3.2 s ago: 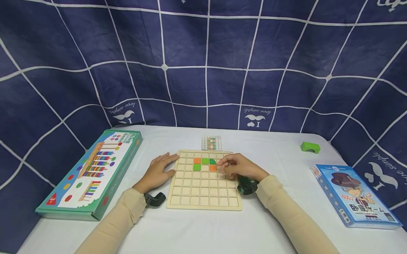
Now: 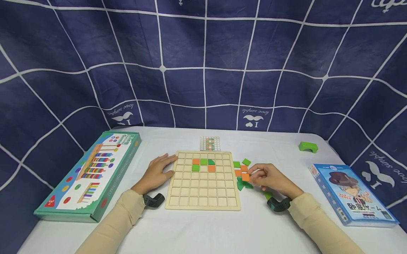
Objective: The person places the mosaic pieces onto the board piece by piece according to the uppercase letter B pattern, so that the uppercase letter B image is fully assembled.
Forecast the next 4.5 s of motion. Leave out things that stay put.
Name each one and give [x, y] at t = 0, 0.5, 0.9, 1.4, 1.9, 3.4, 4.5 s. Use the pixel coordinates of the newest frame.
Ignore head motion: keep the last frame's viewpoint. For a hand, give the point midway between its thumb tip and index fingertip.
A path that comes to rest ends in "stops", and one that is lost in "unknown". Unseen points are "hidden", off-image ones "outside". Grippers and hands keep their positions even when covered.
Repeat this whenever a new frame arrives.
orange square tile: [245, 177] [232, 174] [222, 173] [210, 170] [201, 170] [195, 175] [195, 175]
right hand: [249, 181] [234, 178] [222, 177] [210, 174] [201, 173] [194, 177] [230, 145]

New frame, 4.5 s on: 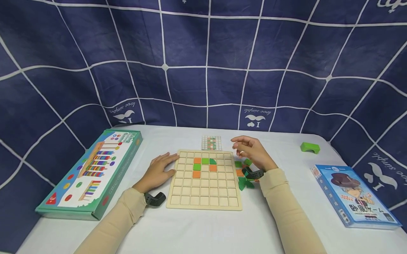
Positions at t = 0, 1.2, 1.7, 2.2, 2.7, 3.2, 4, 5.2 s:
light green square tile: [248, 162] [248, 162] [248, 162] [248, 159] [243, 154] [229, 153] [209, 159] [205, 174]
right hand: [231, 145] [250, 162] [249, 163] [249, 163] [245, 157] [229, 158] [209, 162] [206, 177]

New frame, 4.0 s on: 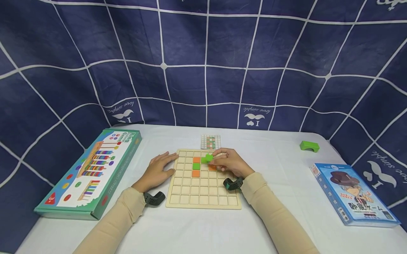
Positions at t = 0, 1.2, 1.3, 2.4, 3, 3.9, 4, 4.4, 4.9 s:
light green square tile: [209, 158] [204, 173] stops
right hand: [209, 161] [205, 176] [205, 176] [213, 161] [232, 168] [241, 189] [241, 189] [243, 191] [246, 191]

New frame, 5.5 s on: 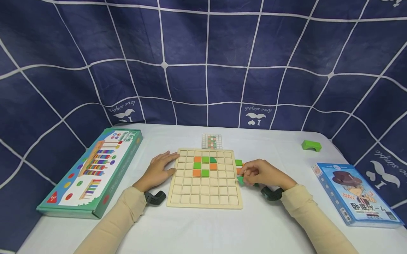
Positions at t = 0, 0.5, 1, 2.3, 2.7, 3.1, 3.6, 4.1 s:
dark green quarter-circle tile: [240, 181] [232, 173] [225, 170] [214, 171] stops
right hand: [242, 182] [233, 175] [224, 170] [212, 175] [212, 175] [212, 175] [213, 170] [234, 155]

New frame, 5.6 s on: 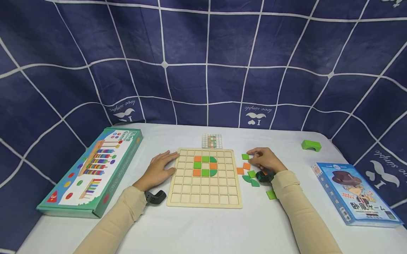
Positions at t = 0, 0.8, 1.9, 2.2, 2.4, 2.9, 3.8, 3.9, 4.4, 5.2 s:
light green square tile: [245, 157] [242, 153] [220, 155] [213, 159] [209, 162] [200, 168] [197, 180] stops
right hand: [247, 159] [244, 156] [221, 159] [214, 163] [210, 165] [201, 172] [197, 183] [197, 184] [196, 184] [209, 167]

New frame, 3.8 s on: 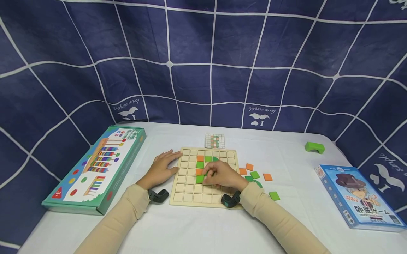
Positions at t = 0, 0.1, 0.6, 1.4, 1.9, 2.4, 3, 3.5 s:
right hand: [200, 183] [200, 183] [199, 183] [212, 167] [235, 155] [248, 159] [249, 168] [249, 166]

